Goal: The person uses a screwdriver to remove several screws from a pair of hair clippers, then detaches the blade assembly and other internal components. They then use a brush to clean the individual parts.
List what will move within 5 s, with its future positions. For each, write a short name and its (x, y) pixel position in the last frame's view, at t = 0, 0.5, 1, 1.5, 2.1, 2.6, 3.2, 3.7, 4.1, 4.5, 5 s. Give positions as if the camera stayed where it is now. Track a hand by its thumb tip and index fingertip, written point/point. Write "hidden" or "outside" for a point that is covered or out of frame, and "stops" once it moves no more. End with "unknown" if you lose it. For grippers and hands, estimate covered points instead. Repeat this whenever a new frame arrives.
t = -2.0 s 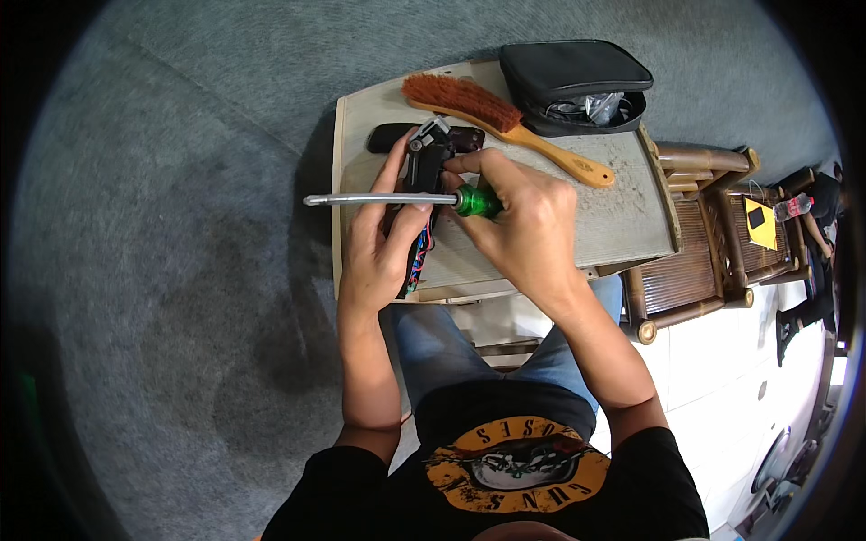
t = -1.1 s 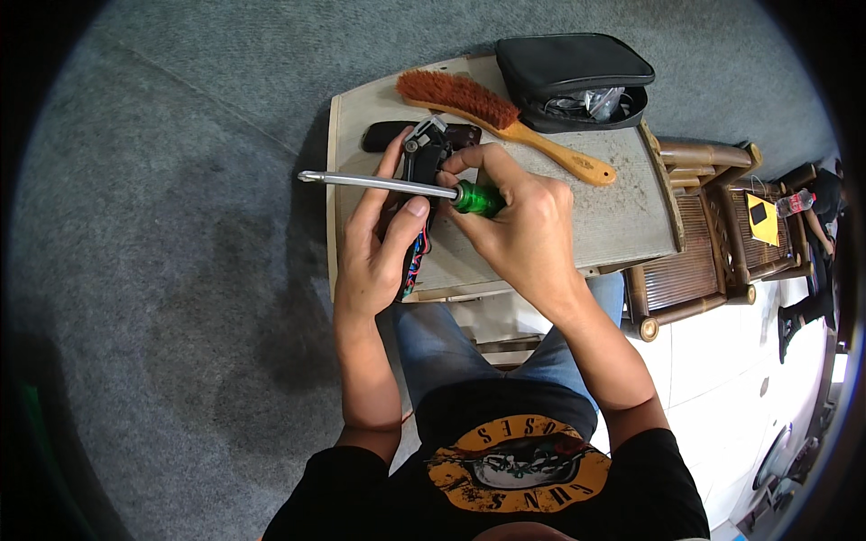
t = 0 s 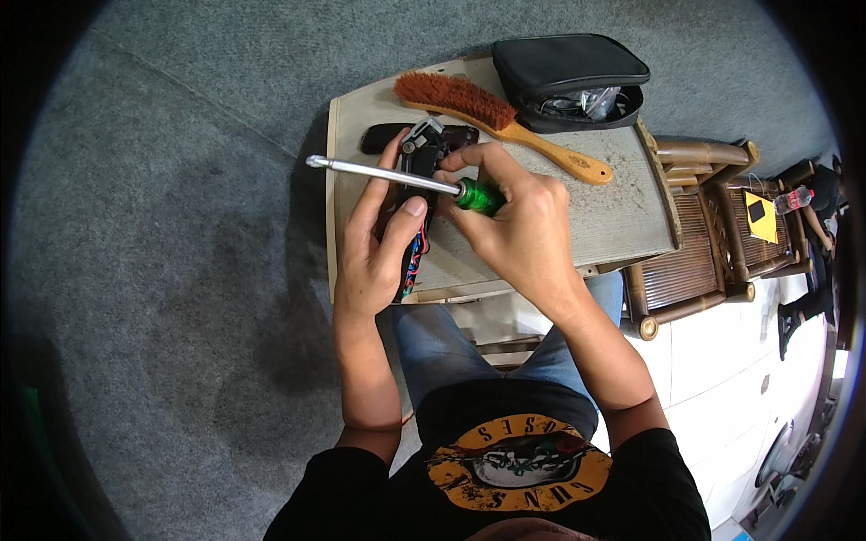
black hair clipper body: (417, 210) (416, 210) (415, 209) (416, 210) (416, 210) (419, 211) (418, 212) (418, 212) (416, 210) (421, 210) (374, 204)
green-handled screwdriver: (441, 188) (437, 191) (433, 189) (437, 186) (441, 177) (442, 180) (442, 178) (443, 178) (518, 147) (529, 150) (495, 198)
black plastic motor cover: (428, 165) (426, 167) (427, 166) (427, 165) (427, 160) (433, 162) (431, 161) (432, 160) (428, 166) (430, 166) (365, 158)
left hand: (418, 198)/(402, 134) (416, 198)/(401, 135) (417, 198)/(404, 137) (419, 196)/(402, 136) (418, 194)/(401, 135) (422, 197)/(406, 134) (422, 195)/(404, 135) (422, 198)/(403, 135) (417, 196)/(402, 141) (422, 194)/(404, 138) (348, 180)/(367, 147)
right hand: (451, 197)/(455, 171) (453, 201)/(456, 170) (449, 200)/(455, 165) (449, 196)/(454, 169) (451, 195)/(455, 167) (448, 198)/(458, 166) (451, 200)/(459, 167) (452, 200)/(459, 167) (513, 175)/(518, 148) (536, 171)/(544, 140) (511, 228)/(511, 194)

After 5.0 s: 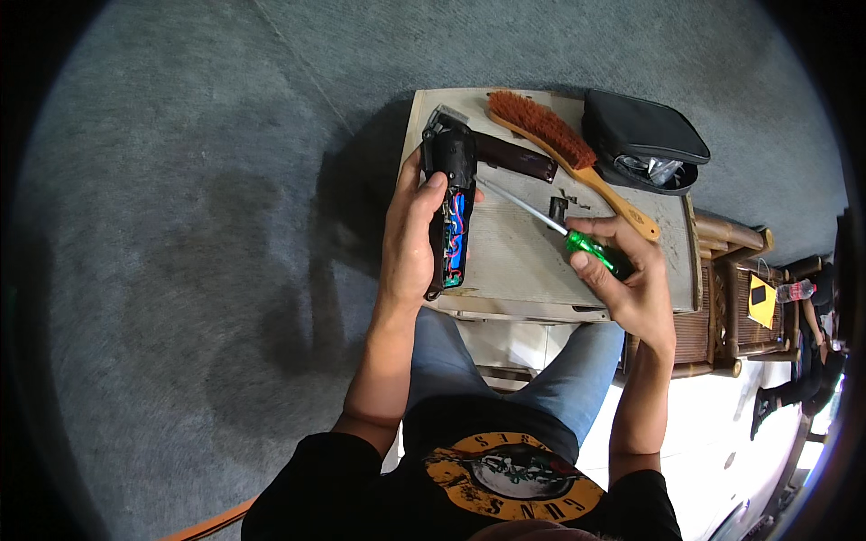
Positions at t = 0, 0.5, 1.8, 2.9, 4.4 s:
black hair clipper body: (451, 203) (449, 205) (478, 215) stops
green-handled screwdriver: (560, 229) (559, 235) (582, 256) (581, 242) (587, 238)
black plastic motor cover: (455, 157) (456, 163) (493, 181) stops
left hand: (439, 173)/(454, 146) (434, 178)/(451, 151) (489, 198)/(488, 166) (480, 189)/(491, 181) (483, 189)/(492, 172)
right hand: (570, 259)/(574, 229) (575, 258)/(573, 232) (597, 274)/(607, 265) (606, 269)/(614, 250) (619, 260)/(625, 242)

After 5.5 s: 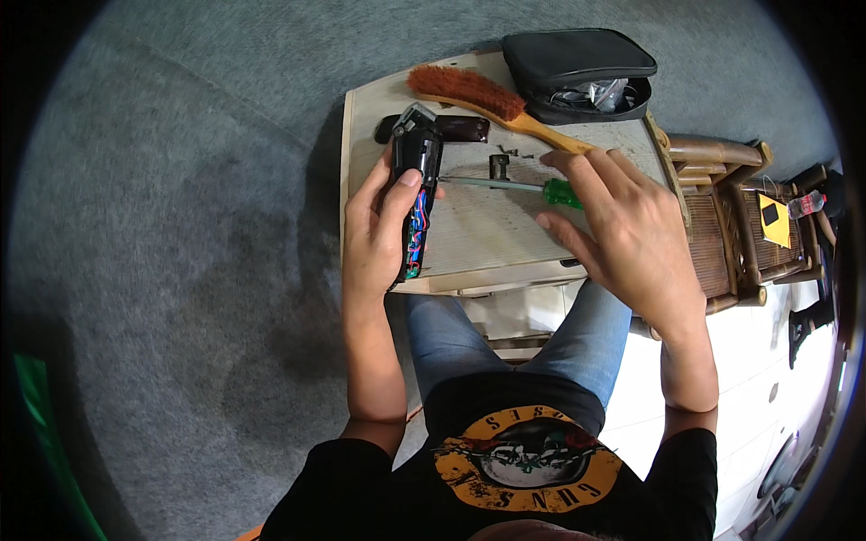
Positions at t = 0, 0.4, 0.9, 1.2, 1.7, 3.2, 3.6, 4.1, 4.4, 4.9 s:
green-handled screwdriver: (533, 187) (536, 171) (548, 169) (500, 201) (542, 164) (536, 198) (535, 201) (532, 202) (534, 215) (528, 207)
black plastic motor cover: (422, 154) (410, 152) (406, 149) (406, 149) (403, 149) (425, 156) stops
left hand: (416, 172)/(421, 144) (395, 162)/(419, 155) (390, 162)/(417, 155) (389, 163)/(415, 155) (388, 157)/(418, 156) (402, 179)/(412, 143) (410, 181)/(415, 139) (412, 183)/(412, 138) (419, 189)/(404, 126) (417, 181)/(403, 129)
right hand: (564, 210)/(572, 187) (544, 195)/(568, 170) (552, 190)/(574, 174) (516, 222)/(526, 207) (538, 193)/(548, 184) (553, 221)/(550, 196) (550, 224)/(546, 199) (548, 225)/(545, 201) (558, 237)/(546, 221) (555, 233)/(542, 197)

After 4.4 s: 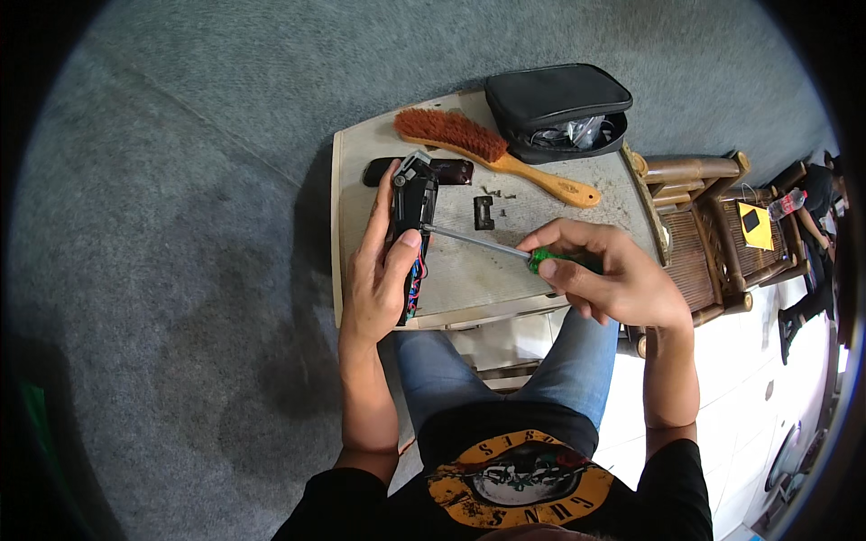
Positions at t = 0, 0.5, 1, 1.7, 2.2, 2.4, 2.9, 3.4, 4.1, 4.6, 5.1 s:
green-handled screwdriver: (518, 253) (513, 246) (515, 243) (516, 242) (517, 239) (517, 239) (517, 235) (519, 230) (517, 226) (471, 224) (420, 235)
right hand: (543, 273)/(530, 258) (539, 269)/(526, 236) (544, 266)/(528, 217) (545, 260)/(528, 203) (550, 262)/(531, 204) (553, 259)/(528, 204) (553, 257)/(524, 195) (552, 249)/(527, 183) (551, 242)/(537, 196) (481, 236)/(486, 222) (434, 240)/(440, 219)

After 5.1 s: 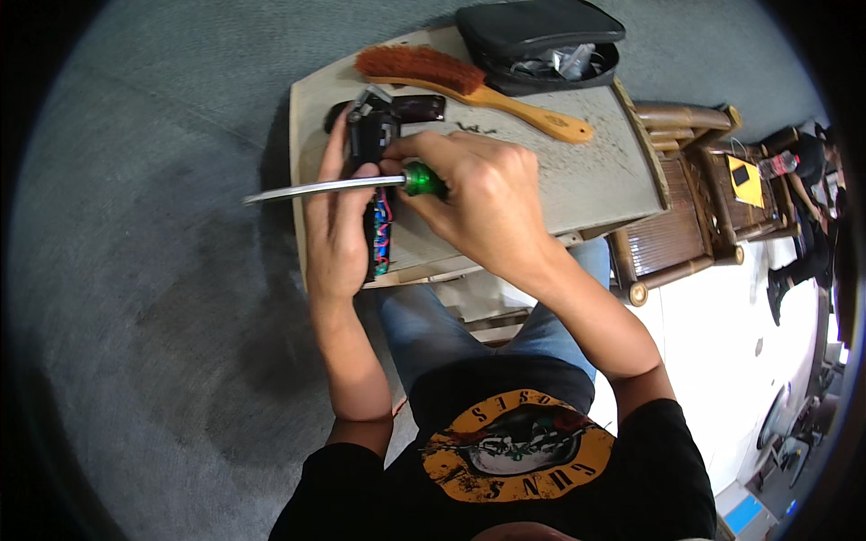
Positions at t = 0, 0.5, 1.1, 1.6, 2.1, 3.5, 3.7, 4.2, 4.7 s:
green-handled screwdriver: (387, 180) (397, 172) (398, 172) (396, 174) (399, 172) (400, 174) (398, 175) (401, 175) (404, 141)
right hand: (404, 185)/(409, 160) (403, 187)/(404, 152) (405, 188)/(409, 157) (403, 191)/(410, 157) (406, 192)/(412, 159) (407, 189)/(412, 155) (405, 192)/(410, 157) (408, 190)/(412, 159) (417, 171)/(421, 145)

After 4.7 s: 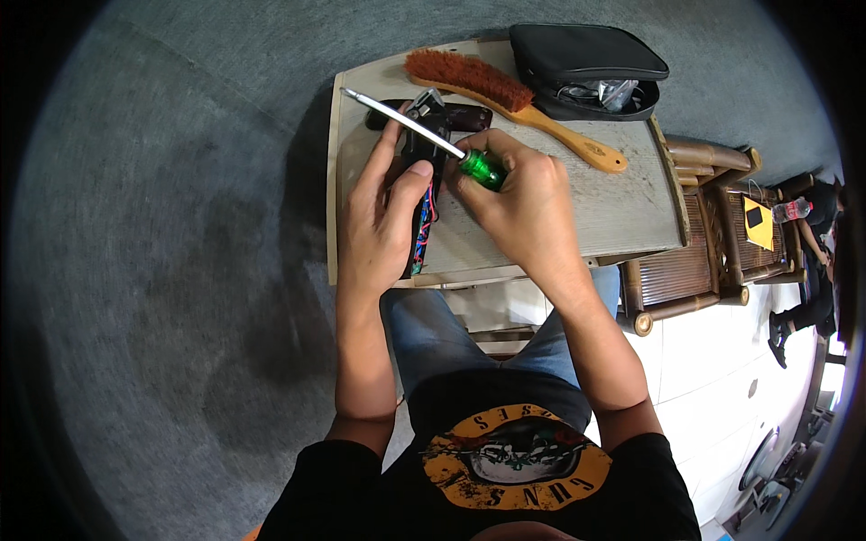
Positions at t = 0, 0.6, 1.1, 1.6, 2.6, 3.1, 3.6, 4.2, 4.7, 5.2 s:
black hair clipper body: (422, 184) (406, 184) (403, 182) (407, 180) (420, 196) (423, 195) (424, 196) (427, 193) (418, 190) (378, 186)
green-handled screwdriver: (449, 147) (484, 149) (453, 148) (491, 106) (436, 220) (437, 220) (441, 218) (445, 214) (459, 193) (472, 155)
black plastic motor cover: (433, 138) (400, 138) (401, 133) (405, 138) (435, 163) (439, 162) (441, 164) (443, 163) (446, 155) (474, 146)
left hand: (422, 162)/(405, 114) (384, 152)/(399, 126) (382, 156)/(394, 124) (388, 151)/(389, 121) (408, 185)/(415, 138) (415, 184)/(412, 135) (418, 184)/(414, 133) (418, 181)/(414, 134) (401, 171)/(405, 132) (341, 154)/(389, 149)
right hand: (458, 178)/(466, 153) (494, 176)/(500, 158) (480, 168)/(498, 159) (504, 129)/(517, 122) (456, 223)/(467, 147) (453, 223)/(473, 145) (457, 217)/(472, 145) (458, 214)/(477, 141) (463, 202)/(491, 139) (478, 182)/(502, 137)

